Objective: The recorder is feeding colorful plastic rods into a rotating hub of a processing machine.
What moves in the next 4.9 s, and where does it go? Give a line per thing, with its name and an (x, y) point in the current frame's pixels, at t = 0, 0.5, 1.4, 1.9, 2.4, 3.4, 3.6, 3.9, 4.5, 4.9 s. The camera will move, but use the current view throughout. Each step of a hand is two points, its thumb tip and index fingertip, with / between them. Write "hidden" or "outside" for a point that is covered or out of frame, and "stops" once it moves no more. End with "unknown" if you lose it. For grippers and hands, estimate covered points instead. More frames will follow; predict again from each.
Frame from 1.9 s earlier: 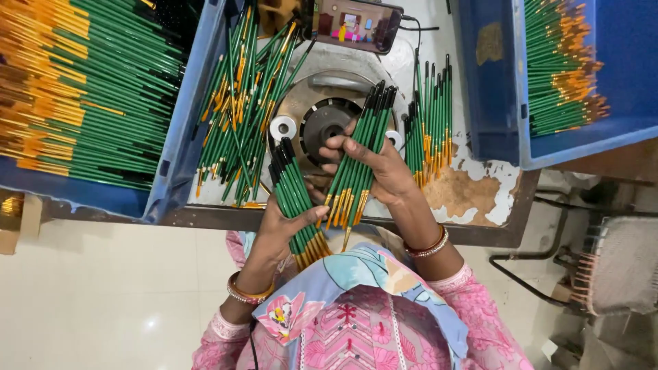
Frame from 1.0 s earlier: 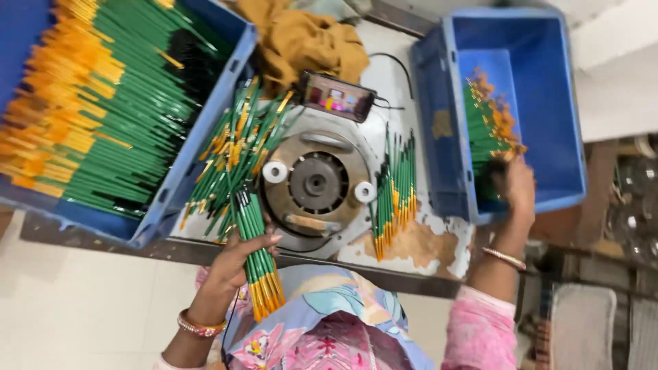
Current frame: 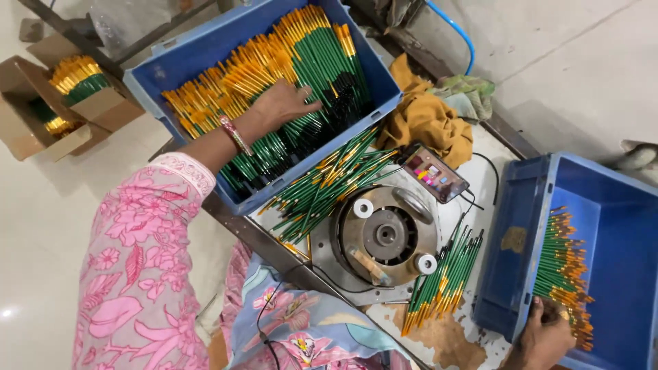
bunch of green paintbrushes: (555, 311) (556, 310) (551, 322) (545, 320) hidden hidden hidden hidden hidden hidden
thick bundle of green paintbrushes: (276, 101) (257, 106) (281, 70) (224, 78) (313, 171) (351, 286) (334, 273) (334, 274) (319, 271) (318, 271)
small bunch of green paintbrushes: hidden hidden hidden hidden hidden hidden hidden (385, 274) (406, 242) (406, 245)
left hand: (285, 106)/(320, 102) (275, 138)/(281, 130) (300, 71)/(279, 22) (226, 53)/(180, 41) (317, 145)/(316, 140) (333, 289)/(350, 249) (344, 270)/(347, 239) (351, 276)/(347, 248) (335, 265)/(339, 244) (335, 267)/(337, 242)
right hand: (537, 299)/(539, 304) (540, 299)/(544, 305) (548, 306)/(548, 307) (540, 309)/(542, 311) (445, 232)/(467, 215) (352, 245)/(361, 229) (359, 265)/(378, 247) (385, 271)/(390, 266) (421, 251)/(421, 249) (405, 244)/(409, 246)

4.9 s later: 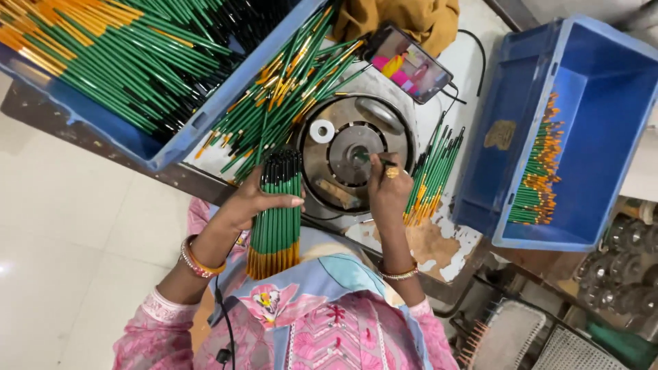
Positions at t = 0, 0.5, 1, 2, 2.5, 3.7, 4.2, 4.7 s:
thick bundle of green paintbrushes: (277, 213) (290, 219) (284, 200) (283, 211) (295, 217) (277, 214) (271, 198) (273, 216)
small bunch of green paintbrushes: (374, 160) (376, 200) (436, 168) (376, 163) (383, 199) (411, 174) (449, 183) (373, 168)
left hand: (295, 205)/(293, 172) (314, 220)/(312, 185) (313, 207)/(307, 177) (300, 202)/(293, 169) (318, 213)/(303, 170) (299, 203)/(292, 171) (295, 182)/(290, 165) (288, 196)/(280, 168)
right hand: (373, 159)/(378, 160) (376, 184)/(375, 176) (420, 173)/(420, 172) (369, 160)/(374, 156) (368, 200)/(372, 190) (385, 166)/(385, 162) (428, 178)/(428, 178) (371, 171)/(375, 155)

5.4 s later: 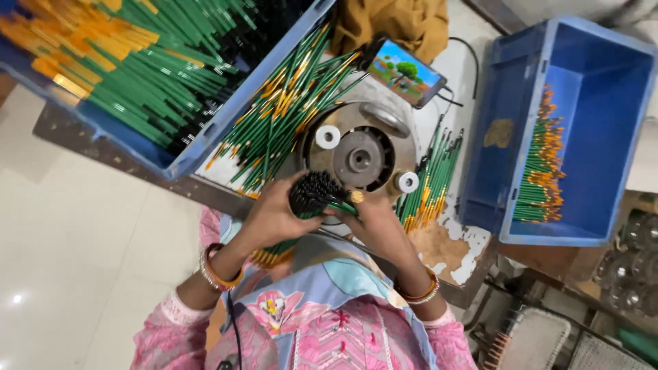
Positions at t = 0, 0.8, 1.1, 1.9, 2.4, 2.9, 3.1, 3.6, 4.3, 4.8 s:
thick bundle of green paintbrushes: (298, 214) (285, 218) (285, 217) (285, 210) (288, 211) (300, 220) (307, 218) (288, 216) (284, 208) (294, 213)
small bunch of green paintbrushes: (344, 207) (385, 170) (376, 163) (377, 160) (374, 160) (373, 206) (364, 212) (422, 187) (377, 160) (429, 194)
left hand: (321, 219)/(319, 183) (302, 197)/(294, 170) (304, 202)/(297, 181) (298, 186)/(296, 174) (302, 198)/(293, 177) (323, 217)/(320, 182) (328, 223)/(330, 191) (303, 193)/(299, 182) (300, 195)/(292, 171) (318, 209)/(310, 178)
right hand: (353, 198)/(361, 184) (381, 173)/(386, 163) (379, 170)/(381, 158) (381, 170)/(389, 151) (373, 170)/(385, 150) (364, 209)/(366, 189) (356, 205)/(358, 187) (411, 182)/(418, 171) (377, 173)/(385, 152) (402, 191)/(402, 185)

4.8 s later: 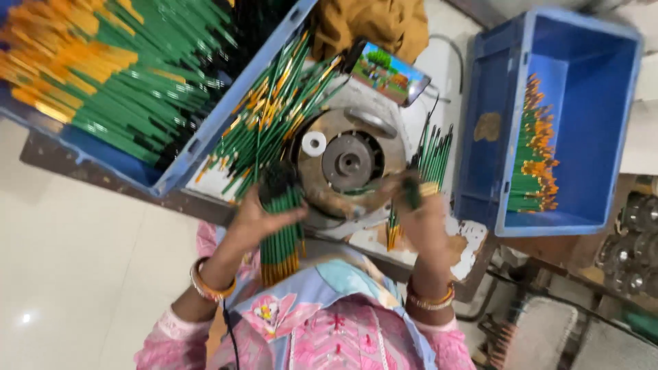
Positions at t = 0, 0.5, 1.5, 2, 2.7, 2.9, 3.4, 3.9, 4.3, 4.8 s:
thick bundle of green paintbrushes: (281, 223) (269, 216) (267, 209) (273, 222) (287, 217) (269, 212) (274, 222) (278, 218) (280, 218) (269, 221)
small bunch of green paintbrushes: (411, 192) (369, 164) (423, 192) (365, 169) (340, 204) (432, 176) (366, 169) (361, 161) (422, 181) (368, 164)
left hand: (304, 216)/(294, 187) (289, 207)/(276, 183) (294, 204)/(281, 183) (285, 199)/(279, 187) (309, 215)/(302, 183) (293, 198)/(281, 175) (285, 197)/(280, 185) (293, 205)/(284, 184) (301, 214)/(289, 185) (288, 205)/(280, 185)
right hand: (384, 191)/(384, 185) (367, 177)/(370, 162) (374, 191)/(379, 184) (364, 174)/(367, 158) (339, 202)/(345, 189) (400, 175)/(404, 170) (366, 174)/(369, 155) (360, 172)/(365, 153) (383, 187)/(389, 179) (368, 178)/(371, 162)

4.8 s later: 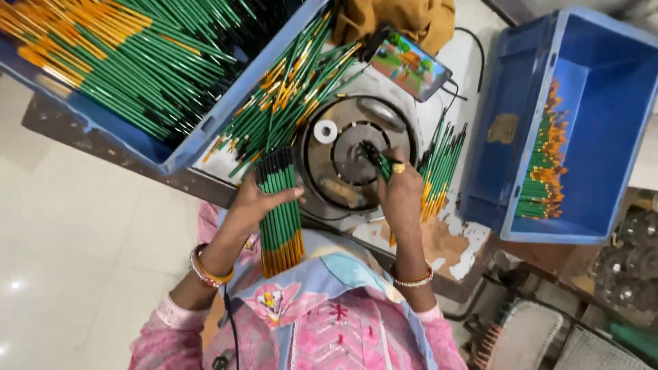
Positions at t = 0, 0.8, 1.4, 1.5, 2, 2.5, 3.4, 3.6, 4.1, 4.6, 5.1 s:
thick bundle of green paintbrushes: (280, 213) (298, 214) (281, 216) (281, 218) (289, 215) (283, 217) (287, 215) (299, 214) (282, 211) (280, 217) (303, 212)
small bunch of green paintbrushes: (381, 162) (342, 209) (378, 165) (375, 169) (389, 174) (435, 202) (391, 171) (339, 208) (377, 164) (373, 170) (344, 210)
left hand: (300, 199)/(292, 178) (317, 215)/(311, 183) (300, 204)/(281, 172) (299, 200)/(281, 169) (308, 204)/(298, 174) (301, 190)/(298, 177) (304, 203)/(296, 180) (315, 221)/(315, 191) (295, 185)/(293, 174) (291, 192)/(289, 182) (318, 219)/(316, 186)
right hand: (381, 177)/(385, 161) (346, 201)/(354, 182) (376, 181)/(384, 156) (374, 179)/(385, 155) (371, 175)/(383, 158) (411, 188)/(421, 177) (375, 173)/(387, 158) (345, 209)/(350, 191) (382, 173)/(390, 157) (369, 175)/(382, 156) (344, 209)/(351, 190)

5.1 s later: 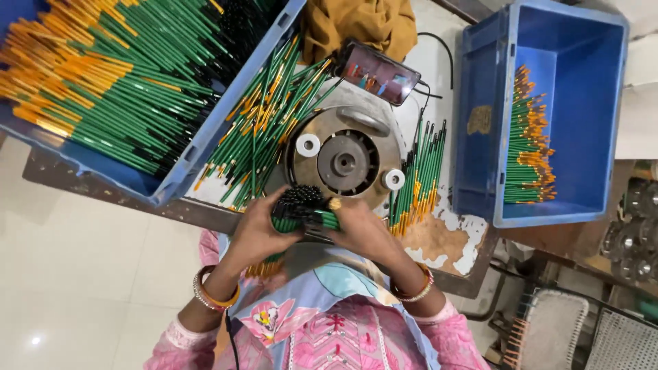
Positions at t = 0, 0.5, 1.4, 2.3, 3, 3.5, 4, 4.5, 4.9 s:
thick bundle of green paintbrushes: (286, 224) (270, 230) (280, 224) (268, 228) (262, 222) (270, 234) (267, 229) (291, 233) (291, 234)
small bunch of green paintbrushes: (325, 218) (352, 175) (322, 214) (351, 171) (416, 178) (358, 178) (388, 176) (374, 192) (359, 194)
left hand: (301, 229)/(296, 198) (282, 205)/(278, 190) (299, 224)/(293, 200) (279, 206)/(273, 189) (285, 212)/(276, 191) (289, 213)/(279, 195) (288, 214)/(279, 192) (311, 230)/(308, 205) (313, 233)/(307, 197)
right hand: (325, 217)/(329, 198) (358, 182)/(363, 157) (318, 212)/(323, 186) (349, 175)/(356, 158) (376, 182)/(379, 176) (357, 183)/(362, 163) (361, 170)/(374, 163) (350, 184)/(356, 192) (349, 178)/(344, 171)

